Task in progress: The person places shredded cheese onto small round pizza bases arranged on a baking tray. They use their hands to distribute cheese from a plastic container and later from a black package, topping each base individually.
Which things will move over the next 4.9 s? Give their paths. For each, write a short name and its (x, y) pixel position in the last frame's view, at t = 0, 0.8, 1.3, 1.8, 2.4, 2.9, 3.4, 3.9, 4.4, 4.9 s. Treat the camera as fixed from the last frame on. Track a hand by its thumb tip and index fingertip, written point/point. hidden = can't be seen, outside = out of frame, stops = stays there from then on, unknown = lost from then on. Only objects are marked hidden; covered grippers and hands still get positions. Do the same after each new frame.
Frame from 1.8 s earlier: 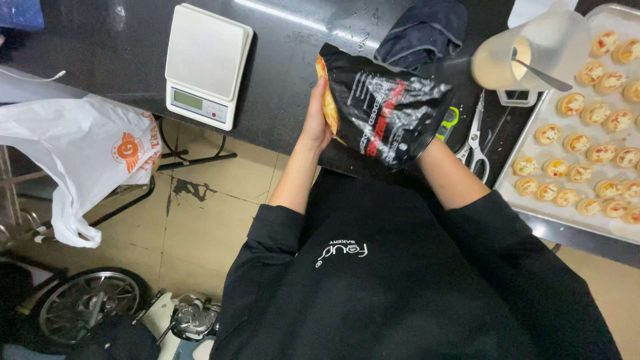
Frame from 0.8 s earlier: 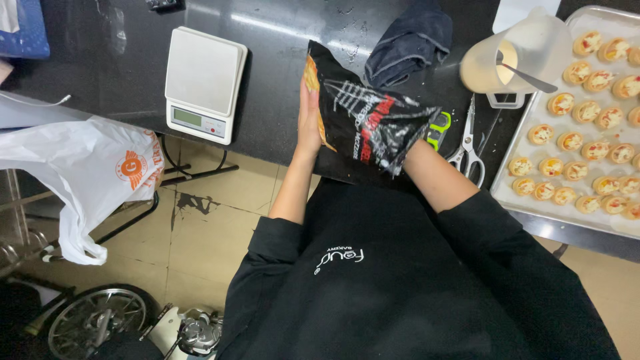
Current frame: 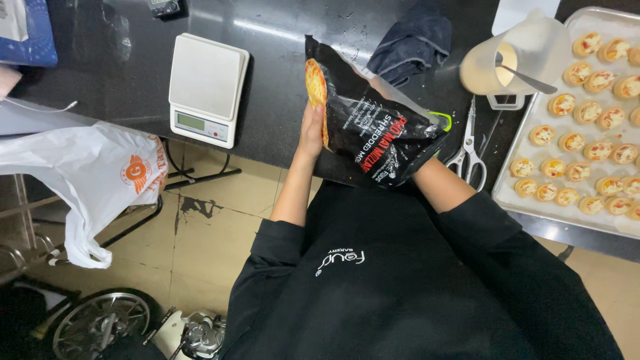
black shredded mozzarella bag: (372, 120) (356, 107) (319, 98) (329, 103) (316, 127) (301, 112) (333, 124) (300, 109) (302, 126) (320, 131)
large clump of shredded cheese: hidden hidden (349, 108) hidden hidden hidden hidden (384, 111) (402, 133) (396, 134)
left hand: (320, 102)/(323, 79) (291, 91)/(312, 79) (281, 88)/(304, 82) (275, 97)/(298, 83) (271, 110)/(297, 100) (262, 110)/(284, 97) (283, 109)/(301, 94) (252, 100)/(279, 86) (261, 108)/(291, 91) (285, 107)/(319, 96)
right hand: (365, 125)/(362, 117) (358, 106)/(351, 100) (334, 104)/(348, 81) (348, 113)/(346, 103) (331, 115)/(324, 109) (340, 117)/(340, 107) (341, 124)/(335, 113) (395, 122)/(402, 97) (412, 140)/(421, 124) (394, 154)/(395, 126)

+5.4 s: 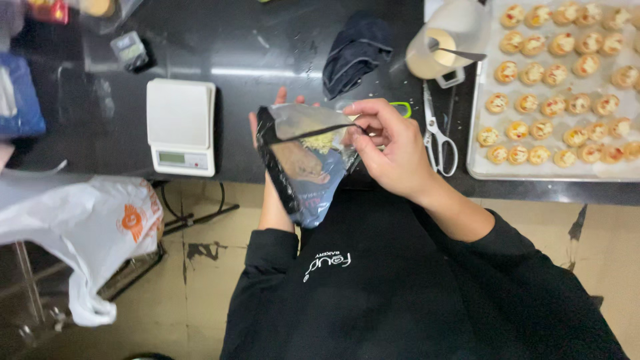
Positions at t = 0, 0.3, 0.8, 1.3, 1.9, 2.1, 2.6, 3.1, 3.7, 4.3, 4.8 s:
black shredded mozzarella bag: (305, 158) (349, 124) (479, 171) (514, 178) (477, 171) (460, 171) (543, 156) outside outside outside outside
left hand: (250, 120)/(284, 98) (301, 118)/(326, 105) (429, 132)/(435, 127) (461, 143)/(471, 140) (413, 159)/(427, 144) (398, 169)/(410, 151) (478, 117)/(493, 113) outside outside outside outside
right hand: (354, 129)/(351, 108) (433, 126)/(448, 98) (527, 177)/(524, 155) (519, 171)/(512, 154) (496, 182)/(484, 169) (473, 184)/(460, 173) (544, 161)/(534, 148) outside outside outside outside

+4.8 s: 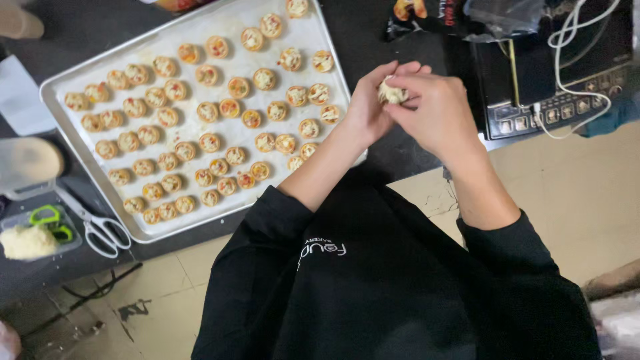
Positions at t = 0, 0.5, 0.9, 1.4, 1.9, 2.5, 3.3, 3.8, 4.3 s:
small handful of shredded cheese: (391, 93) (286, 136) (271, 141) (257, 150) (257, 158) (256, 149) (264, 128) stops
left hand: (391, 65)/(416, 67) (274, 121)/(292, 111) (255, 125)/(269, 121) (243, 134)/(255, 131) (242, 142)/(254, 140) (238, 135)/(252, 129) (246, 115)/(261, 104) (246, 117)/(260, 107) (243, 111)/(260, 101)
right hand: (389, 107)/(391, 80) (288, 150)/(282, 134) (265, 138)/(262, 133) (267, 101)/(266, 94) (263, 98)/(259, 92) (255, 100)/(250, 94) (267, 107)/(265, 101) (272, 77)/(272, 71) (270, 79)/(267, 72)

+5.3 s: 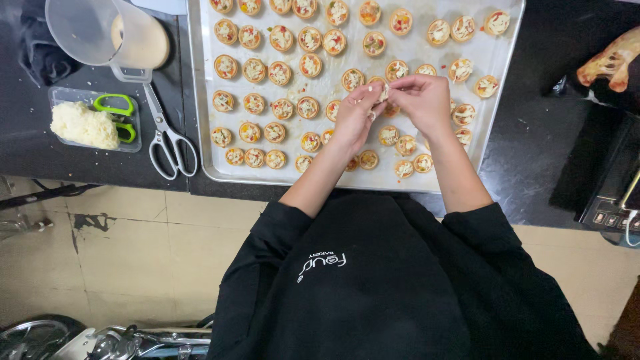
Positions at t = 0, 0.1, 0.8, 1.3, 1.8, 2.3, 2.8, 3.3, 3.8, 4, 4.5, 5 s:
small handful of shredded cheese: (378, 100) (378, 99) (368, 99) (360, 102) (359, 85) (357, 67) (356, 47) (354, 43) (346, 48) (346, 48) (350, 43) (382, 40)
left hand: (375, 86)/(382, 83) (375, 85)/(381, 83) (361, 86)/(372, 82) (367, 77)/(372, 69) (369, 41)/(371, 38) (360, 44)/(364, 39) (340, 18)/(367, 11) (346, 16)/(361, 9) (337, 24)/(352, 17) (337, 25)/(352, 19) (334, 21)/(359, 12) (368, 15)/(401, 2)
right hand: (391, 93)/(391, 85) (395, 90)/(394, 84) (403, 68)/(405, 64) (373, 76)/(372, 69) (375, 41)/(376, 36) (379, 37)/(380, 33) (357, 57)/(356, 40) (375, 9)/(377, 3) (369, 15)/(375, 6) (373, 5)/outside (377, 18)/(376, 6) (387, 40)/(387, 27)

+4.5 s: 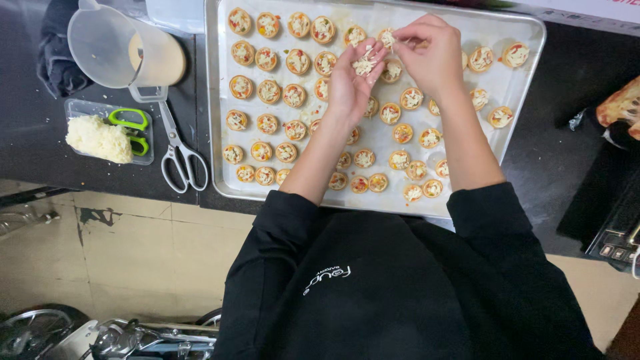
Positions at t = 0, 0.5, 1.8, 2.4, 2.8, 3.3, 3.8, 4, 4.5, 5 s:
small handful of shredded cheese: (364, 63) (396, 62) (372, 62) (372, 65) (384, 75) (392, 83) (400, 88) (401, 92) (406, 119) hidden
left hand: (350, 41)/(375, 33) (384, 38)/(418, 27) (354, 44)/(377, 33) (351, 47)/(374, 37) (364, 43)/(377, 55) (380, 57)/(403, 43) (391, 60)/(417, 37) (391, 62)/(424, 45) (393, 88)/(426, 74) (384, 122)/(414, 127)
right hand: (393, 42)/(392, 31) (402, 64)/(403, 52) (438, 48)/(421, 45) (422, 50)/(418, 45) (410, 65)/(411, 56) (394, 96)/(405, 72) (395, 106)/(410, 76) (397, 114)/(412, 86) (396, 124)/(404, 110) (386, 171)/(383, 160)

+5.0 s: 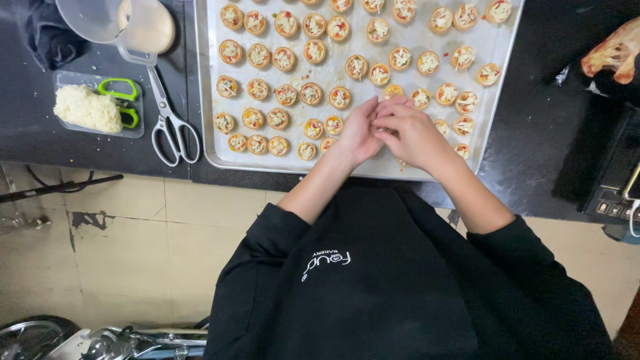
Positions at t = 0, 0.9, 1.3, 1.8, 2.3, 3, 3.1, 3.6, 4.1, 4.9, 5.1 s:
pinch of shredded cheese: hidden hidden hidden hidden hidden hidden hidden hidden (609, 141) (408, 118) (391, 129)
left hand: (376, 94)/(406, 96) (352, 96)/(374, 95) (359, 86)/(382, 84) (384, 68)/(398, 63) (362, 58)/(379, 55) (358, 84)/(371, 79) (360, 84)/(373, 79) (389, 89)/(404, 85) (568, 118)/(591, 131) (401, 97)/(427, 94) (385, 104)/(403, 101)
right hand: (380, 136)/(376, 125) (397, 98)/(398, 93) (400, 97)/(396, 92) (425, 101)/(422, 99) outside (566, 74)/(567, 69) (569, 73)/(570, 69) outside (615, 143)/(622, 138) (413, 124)/(414, 116) (397, 128)/(395, 119)

